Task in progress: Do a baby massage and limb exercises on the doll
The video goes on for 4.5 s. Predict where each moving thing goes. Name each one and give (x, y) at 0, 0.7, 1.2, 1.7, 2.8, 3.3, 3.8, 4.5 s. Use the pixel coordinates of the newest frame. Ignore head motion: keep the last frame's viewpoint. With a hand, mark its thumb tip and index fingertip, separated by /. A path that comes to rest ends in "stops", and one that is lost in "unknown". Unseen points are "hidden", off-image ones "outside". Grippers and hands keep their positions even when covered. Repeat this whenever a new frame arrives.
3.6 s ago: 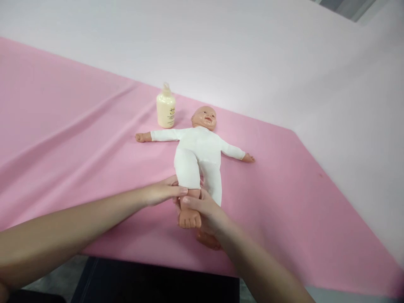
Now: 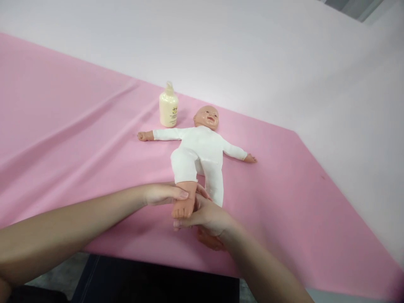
left hand: (188, 199)/(207, 198) (185, 204)/(204, 201) (187, 209)/(204, 201) (188, 207)/(203, 197) (199, 194)/(201, 194) (191, 196)/(199, 174) (194, 195)/(197, 175) (196, 185)/(196, 179)
right hand: (169, 225)/(172, 207) (171, 228)/(175, 217) (167, 214)/(178, 217) (165, 223)/(179, 216) (172, 201)/(184, 206) (186, 180)/(184, 196) (187, 179)/(179, 190) (179, 195)/(184, 199)

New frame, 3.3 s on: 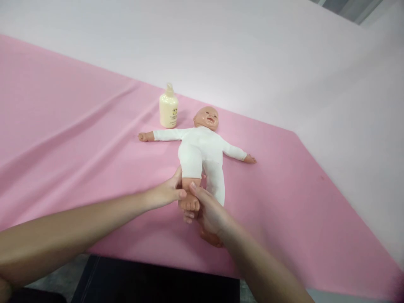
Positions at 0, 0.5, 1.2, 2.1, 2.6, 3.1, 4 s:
left hand: (192, 196)/(200, 174) (195, 195)/(197, 175) (197, 185)/(197, 179) (188, 173)/(198, 172) unknown
right hand: (188, 180)/(185, 196) (189, 179)/(180, 190) (181, 195)/(185, 199) (196, 192)/(185, 204) (194, 182)/(187, 206) (190, 199)/(180, 199) (183, 199)/(181, 198)

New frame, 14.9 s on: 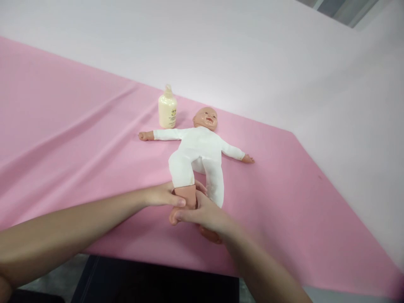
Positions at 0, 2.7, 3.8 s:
left hand: (184, 207)/(204, 192) (183, 195)/(203, 193) (183, 193)/(203, 193)

